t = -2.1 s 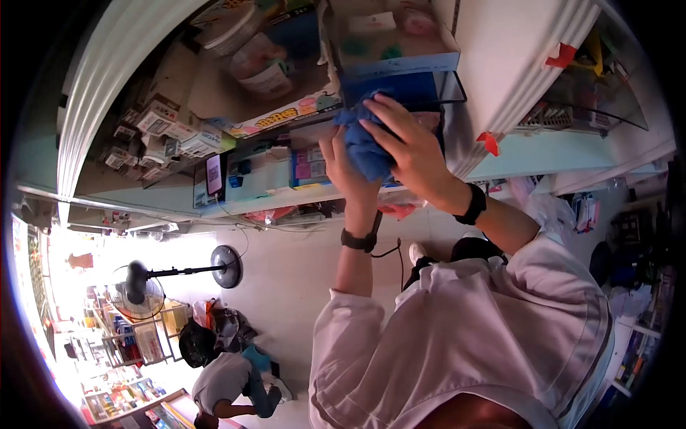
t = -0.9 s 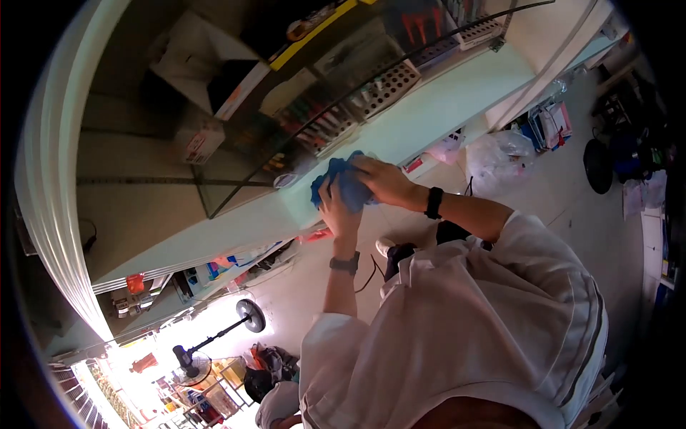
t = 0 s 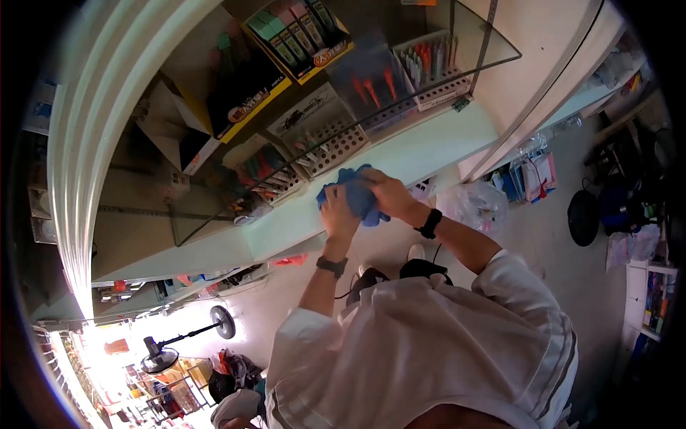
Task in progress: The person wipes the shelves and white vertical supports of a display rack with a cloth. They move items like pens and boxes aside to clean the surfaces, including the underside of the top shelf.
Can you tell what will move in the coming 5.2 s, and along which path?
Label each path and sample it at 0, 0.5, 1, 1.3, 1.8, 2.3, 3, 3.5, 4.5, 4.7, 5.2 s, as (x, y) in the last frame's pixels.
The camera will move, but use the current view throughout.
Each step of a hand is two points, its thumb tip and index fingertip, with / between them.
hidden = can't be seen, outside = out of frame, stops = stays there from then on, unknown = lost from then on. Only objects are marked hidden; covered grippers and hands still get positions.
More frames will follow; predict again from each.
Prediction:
blue cleaning cloth: (356, 194) (418, 169) (400, 155) (280, 197) (389, 147) (268, 186) (241, 190) (222, 194) (461, 66) (444, 79) (456, 52)
left hand: (358, 209)/(345, 185) (411, 190)/(417, 154) (394, 169)/(395, 135) (285, 199)/(254, 181) (392, 170)/(395, 135) (256, 196)/(249, 172) (232, 194)/(209, 174) (215, 191)/(194, 173) (455, 98)/(436, 51) (423, 84)/(416, 35) (452, 59)/(428, 10)
right hand: (369, 196)/(357, 180) (434, 182)/(430, 158) (394, 173)/(417, 132) (294, 199)/(272, 175) (393, 161)/(411, 130) (296, 179)/(269, 163) (251, 185)/(237, 163) (232, 178)/(218, 162) (478, 74)/(463, 48) (458, 68)/(439, 40) (471, 32)/(454, 17)

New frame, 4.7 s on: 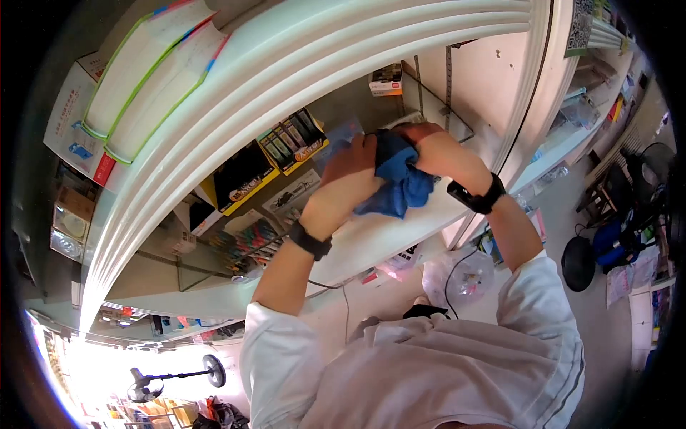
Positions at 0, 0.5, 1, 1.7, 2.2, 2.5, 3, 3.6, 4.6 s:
blue cleaning cloth: (397, 172) (412, 142) (400, 163) (381, 163) (404, 158) (377, 194) outside (386, 1) (98, 266)
left hand: (377, 179)/(372, 135) (407, 150)/(389, 105) (383, 163)/(375, 129) (357, 162)/(358, 137) (377, 146)/(383, 122) (346, 209)/(356, 171) outside (304, 4)/outside (89, 263)/(66, 245)
right hand: (410, 158)/(395, 135) (426, 121)/(412, 107) (414, 161)/(399, 130) (398, 146)/(389, 136) (424, 141)/(414, 128) (403, 191)/(383, 167) unknown

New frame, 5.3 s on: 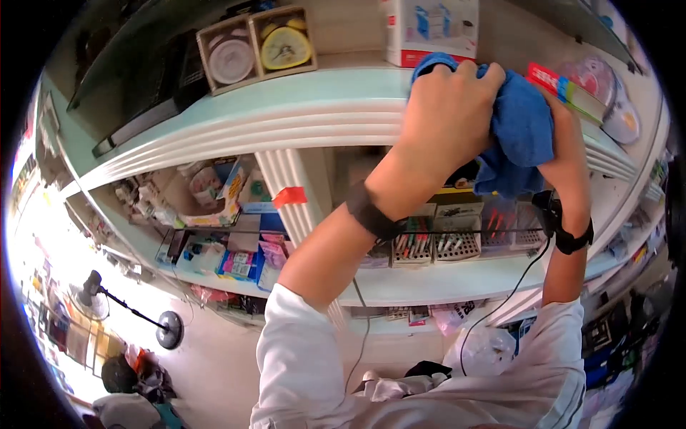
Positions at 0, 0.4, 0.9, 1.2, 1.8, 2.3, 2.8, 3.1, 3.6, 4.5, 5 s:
blue cleaning cloth: (510, 123) (392, 109) (438, 117) (433, 117) (421, 118) (429, 223) (478, 238) (496, 235) (515, 274) (504, 279) (479, 291)
left hand: (470, 110)/(479, 79) (389, 88)/(394, 57) (400, 92)/(415, 63) unknown
right hand: (512, 126)/(516, 84) (424, 101)/(426, 84) (466, 98)/(459, 79) unknown

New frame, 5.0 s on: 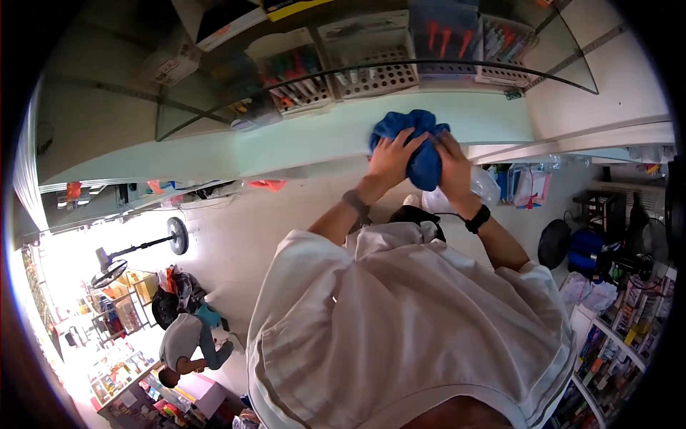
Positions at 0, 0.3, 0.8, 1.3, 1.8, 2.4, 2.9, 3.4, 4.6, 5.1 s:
blue cleaning cloth: (414, 146) (297, 159) (324, 153) (274, 166) (304, 160) (479, 139) (485, 157) (595, 186) (631, 165) (540, 85)
left hand: (411, 159)/(427, 133) (301, 173)/(298, 146) (332, 166)/(334, 138) (271, 173)/(273, 153) (303, 166)/(304, 142) (476, 141)/(489, 125) (478, 150)/(492, 143) (591, 184)/(599, 170) (630, 160)/(641, 153) (527, 78)/(542, 60)
right hand: (436, 156)/(431, 135) (320, 160)/(307, 145) (350, 162)/(339, 139) (289, 170)/(279, 156) (321, 165)/(309, 150) (495, 152)/(500, 133) (475, 175)/(497, 150) (574, 178)/(621, 188) (629, 166)/(641, 157) (546, 94)/(552, 62)

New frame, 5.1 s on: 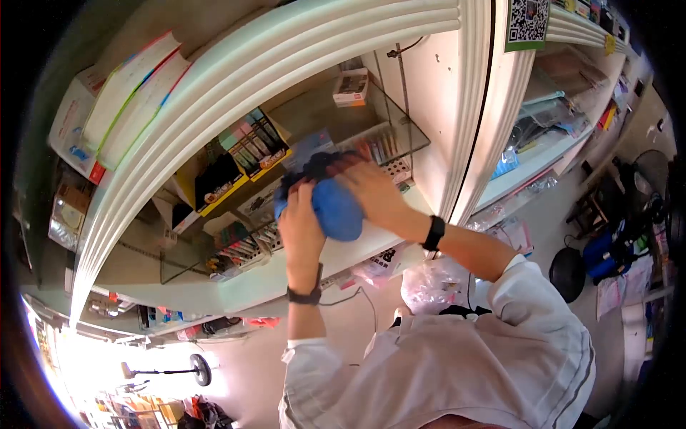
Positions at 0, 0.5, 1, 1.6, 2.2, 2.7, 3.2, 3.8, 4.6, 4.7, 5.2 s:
blue cleaning cloth: (327, 199) (394, 164) (303, 213) (381, 173) (264, 239) (365, 182) (279, 233) (334, 135) (346, 157) (360, 159) (368, 236)
left hand: (310, 204)/(312, 184) (387, 162)/(390, 151) (288, 223)/(289, 203) (382, 176)/(389, 159) (265, 244)/(259, 236) (361, 193)/(370, 179) (279, 235)/(265, 223) (305, 139)/(307, 107) (323, 163)/(324, 144) (335, 162)/(340, 140) (359, 247)/(360, 224)
right hand: (348, 197)/(332, 173) (422, 162)/(414, 139) (320, 204)/(306, 191) (398, 174)/(406, 146) (284, 243)/(268, 226) (390, 181)/(390, 155) (300, 233)/(283, 211) (338, 120)/(316, 101) (358, 139)/(346, 126) (384, 145)/(367, 129) (384, 231)/(367, 218)

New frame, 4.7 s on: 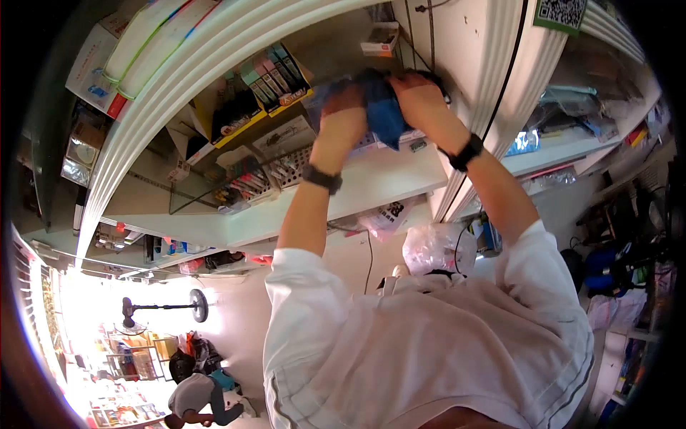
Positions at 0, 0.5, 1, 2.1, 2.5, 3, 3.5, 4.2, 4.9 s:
blue cleaning cloth: (378, 106) (377, 184) (374, 201) (278, 231) (304, 215) (335, 198) (338, 275) (325, 247) (319, 257)
left hand: (353, 106)/(361, 86) (366, 194)/(371, 171) (371, 212)/(370, 190) (276, 239)/(272, 222) (300, 223)/(298, 205) (330, 204)/(334, 184) (330, 274)/(335, 262) (320, 250)/(322, 241) (316, 258)/(314, 252)
right hand: (404, 96)/(389, 78) (394, 182)/(379, 166) (385, 203)/(376, 185) (292, 228)/(279, 218) (320, 217)/(307, 202) (343, 202)/(340, 183) (343, 276)/(343, 263) (332, 245)/(325, 239) (325, 254)/(319, 250)

